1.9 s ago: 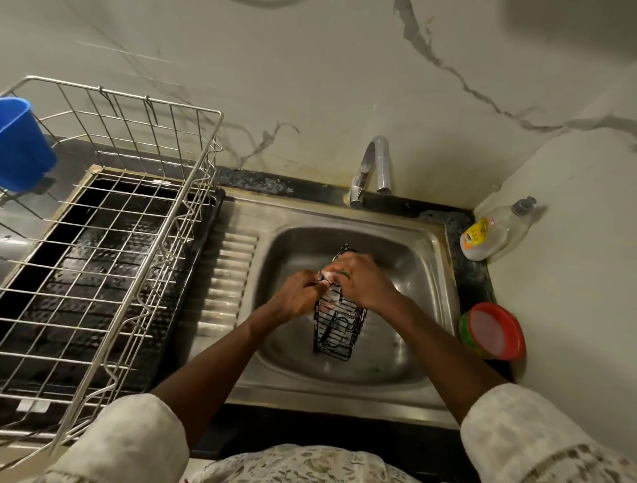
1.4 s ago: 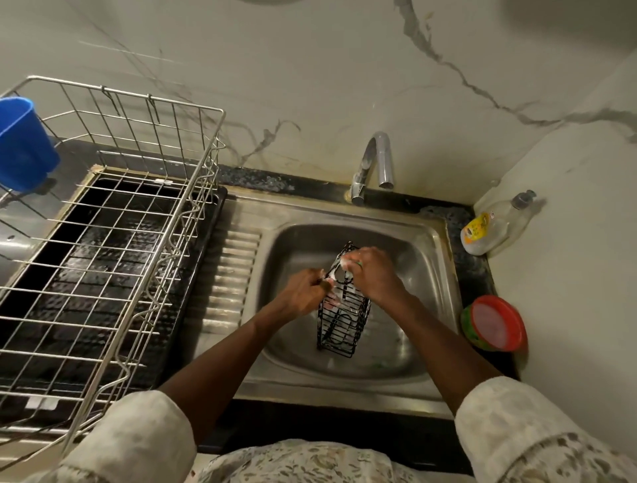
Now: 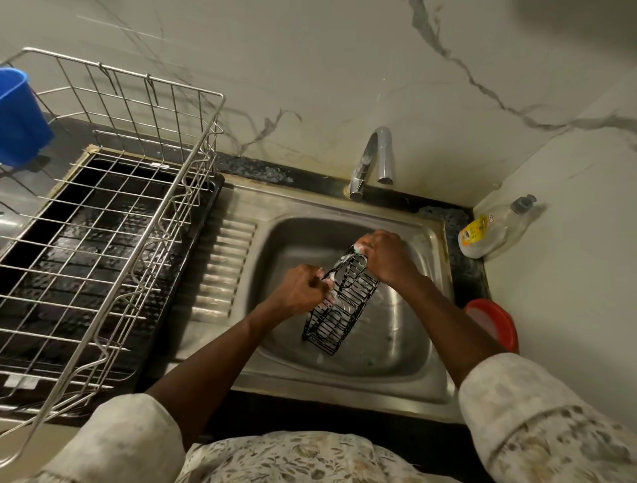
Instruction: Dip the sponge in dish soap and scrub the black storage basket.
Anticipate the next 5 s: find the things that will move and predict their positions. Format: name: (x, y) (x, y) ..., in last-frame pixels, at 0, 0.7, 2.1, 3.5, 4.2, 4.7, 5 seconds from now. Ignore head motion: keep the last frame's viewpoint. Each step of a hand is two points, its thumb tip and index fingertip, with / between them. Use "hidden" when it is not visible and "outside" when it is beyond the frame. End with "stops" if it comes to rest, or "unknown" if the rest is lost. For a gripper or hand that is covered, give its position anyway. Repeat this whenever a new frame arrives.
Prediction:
black wire storage basket: (340, 303) (334, 305) (339, 302) (334, 308) (334, 303) (340, 281) (334, 285)
small green soapy sponge: (359, 250) (339, 287) (364, 292) (342, 248) (362, 258) (358, 252) (345, 254)
left hand: (329, 280)/(321, 294) (323, 280)/(314, 293) (322, 278)/(313, 293) (316, 283)/(308, 298) (314, 281)/(305, 296) (314, 283)/(307, 291) (336, 253)/(339, 258)
right hand: (366, 247)/(358, 244) (344, 283)/(336, 277) (373, 291)/(364, 286) (346, 247)/(340, 245) (367, 256)/(361, 255) (369, 245)/(365, 242) (352, 248)/(348, 245)

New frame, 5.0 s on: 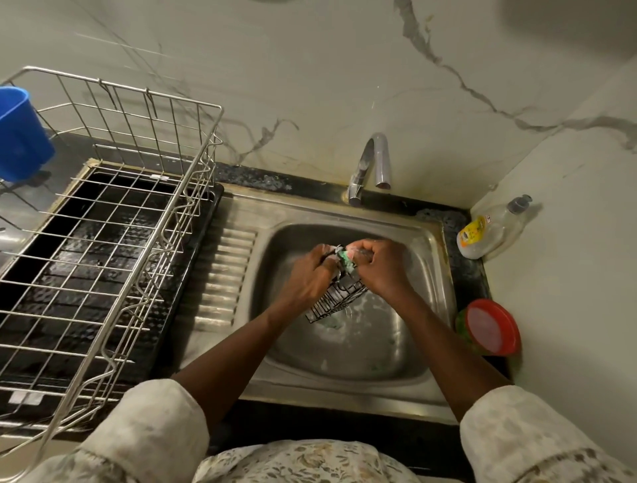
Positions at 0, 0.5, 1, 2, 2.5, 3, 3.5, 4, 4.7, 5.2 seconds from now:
black wire storage basket: (336, 290) (347, 296) (341, 292) (337, 289) (334, 287) (340, 282) (346, 281) (345, 283) (337, 287) (345, 272)
small green soapy sponge: (345, 259) (340, 254) (338, 259) (328, 259) (325, 257) (362, 260) (385, 255) (382, 264) (331, 265) (328, 286)
left hand: (337, 258)/(340, 263) (336, 258)/(332, 273) (324, 263)/(318, 281) (311, 260)/(304, 276) (316, 253)/(309, 272) (312, 252)/(304, 274) (321, 253)/(309, 274) (321, 257)/(312, 277) (321, 253)/(320, 268) (315, 246)/(313, 264)
right hand: (353, 253)/(349, 250) (342, 250)/(338, 244) (344, 260)/(339, 254) (330, 260)/(325, 255) (328, 260)/(325, 250) (366, 258)/(360, 257) (389, 261)/(384, 256) (392, 271)/(384, 261) (340, 263)/(332, 254) (332, 285)/(326, 278)

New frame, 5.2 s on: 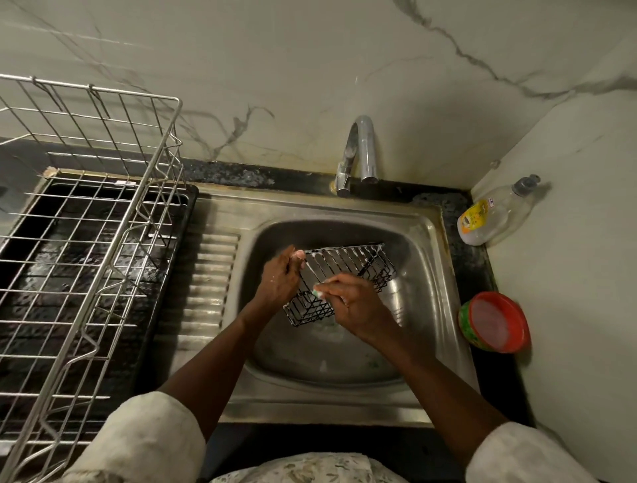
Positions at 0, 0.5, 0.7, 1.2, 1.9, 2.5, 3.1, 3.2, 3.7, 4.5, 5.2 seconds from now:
black wire storage basket: (336, 275) (328, 286) (324, 288) (324, 290) (323, 288) (320, 279) (322, 277) (322, 279) (321, 282) (323, 290) (326, 280)
small green soapy sponge: (318, 292) (322, 253) (317, 268) (314, 267) (321, 272) (326, 260) (341, 284) (347, 262) (337, 267) (333, 265) (336, 283)
left hand: (302, 248)/(301, 268) (305, 250)/(302, 268) (299, 250)/(296, 268) (301, 252)/(296, 269) (296, 254)/(293, 271) (293, 248)/(286, 266) (294, 254)/(287, 272) (293, 256)/(287, 274) (294, 262)/(291, 276) (311, 272)/(310, 279) (301, 268)/(307, 269)
right hand: (323, 291)/(316, 284) (329, 251)/(323, 245) (321, 269)/(314, 263) (315, 265)/(311, 264) (322, 276)/(320, 274) (329, 258)/(327, 252) (343, 283)/(343, 281) (346, 267)/(345, 263) (337, 274)/(339, 270) (330, 270)/(330, 267) (335, 284)/(335, 284)

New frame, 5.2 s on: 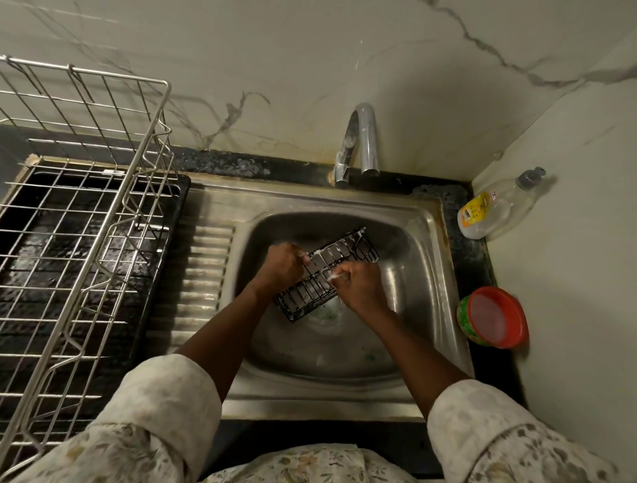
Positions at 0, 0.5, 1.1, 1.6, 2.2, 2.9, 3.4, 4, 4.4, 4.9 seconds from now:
small green soapy sponge: (333, 277) (331, 257) (332, 256) (346, 254) (358, 279) (364, 275) (362, 249) (379, 252) (375, 256) (358, 244)
left hand: (298, 262)/(304, 263) (301, 264)/(305, 266) (307, 269)/(310, 273) (306, 270)/(311, 272) (304, 267)/(309, 272) (307, 267)/(312, 272) stops
right hand: (332, 279)/(333, 278) (333, 260)/(335, 256) (332, 263)/(333, 258) (346, 259)/(349, 260) (358, 283)/(361, 285) (363, 277)/(367, 276) (357, 255)/(361, 250) (377, 256)/(384, 255) (375, 264)/(379, 263) (356, 247)/(357, 246)

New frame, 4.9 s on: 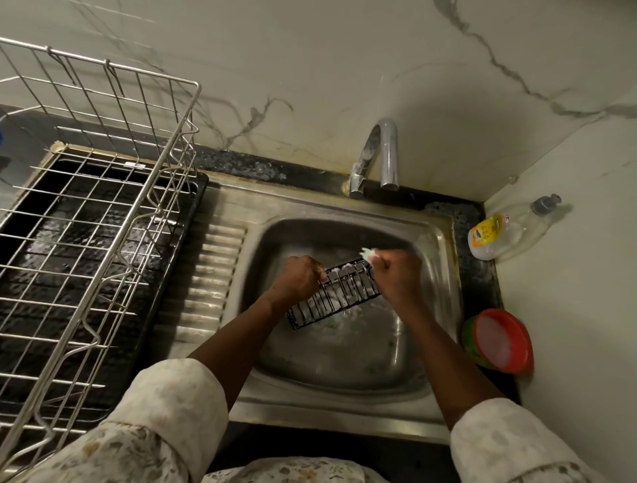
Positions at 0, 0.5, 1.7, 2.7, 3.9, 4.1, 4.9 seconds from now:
black wire storage basket: (337, 291) (339, 290) (356, 272) (343, 283) (336, 276) (330, 276) (339, 264)
small green soapy sponge: (368, 255) (376, 254) (399, 224) (357, 246) (347, 262) (348, 264) (354, 273)
left hand: (318, 277)/(322, 281) (320, 276)/(324, 276) (333, 249)/(329, 273) (324, 259)/(319, 272) (316, 261)/(322, 266) (316, 263)/(322, 266) (320, 280)/(321, 282)
right hand: (367, 258)/(367, 257) (384, 262)/(380, 258) (405, 230)/(396, 228) (362, 249)/(359, 241) (361, 269)/(350, 256) (339, 259)/(331, 249) (356, 286)/(356, 273)

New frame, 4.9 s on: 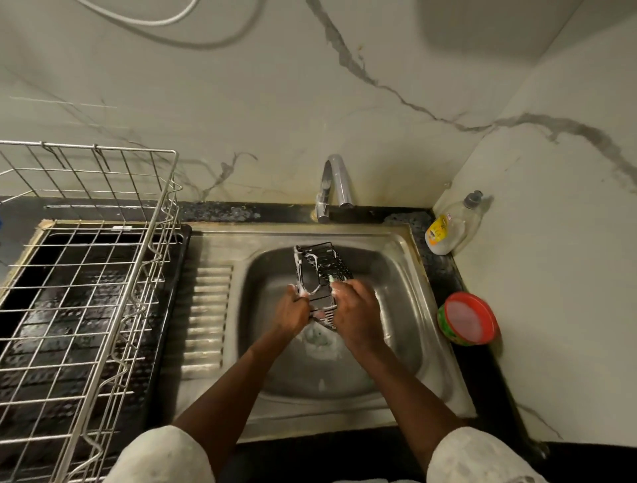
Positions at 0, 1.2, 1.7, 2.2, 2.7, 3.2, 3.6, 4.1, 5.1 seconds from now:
black wire storage basket: (320, 280) (333, 288) (335, 291) (337, 292) (339, 290) (325, 306) stops
small green soapy sponge: (332, 284) (327, 265) (324, 257) (307, 256) (328, 251) (319, 277) (316, 271) (340, 275) (343, 278)
left hand: (305, 298)/(307, 298) (305, 264)/(314, 284) (299, 276)/(303, 284) (301, 276)/(303, 286) (302, 276)/(305, 284) (285, 279)/(286, 297) (282, 284)/(282, 306) (277, 292)/(279, 317) (274, 292)/(276, 317)
right hand: (336, 294)/(334, 283) (335, 261)/(326, 255) (327, 251)/(319, 248) (314, 252)/(305, 251) (333, 247)/(329, 248) (323, 282)/(322, 276) (319, 270)/(317, 268) (350, 278)/(346, 275) (352, 284)/(346, 276)

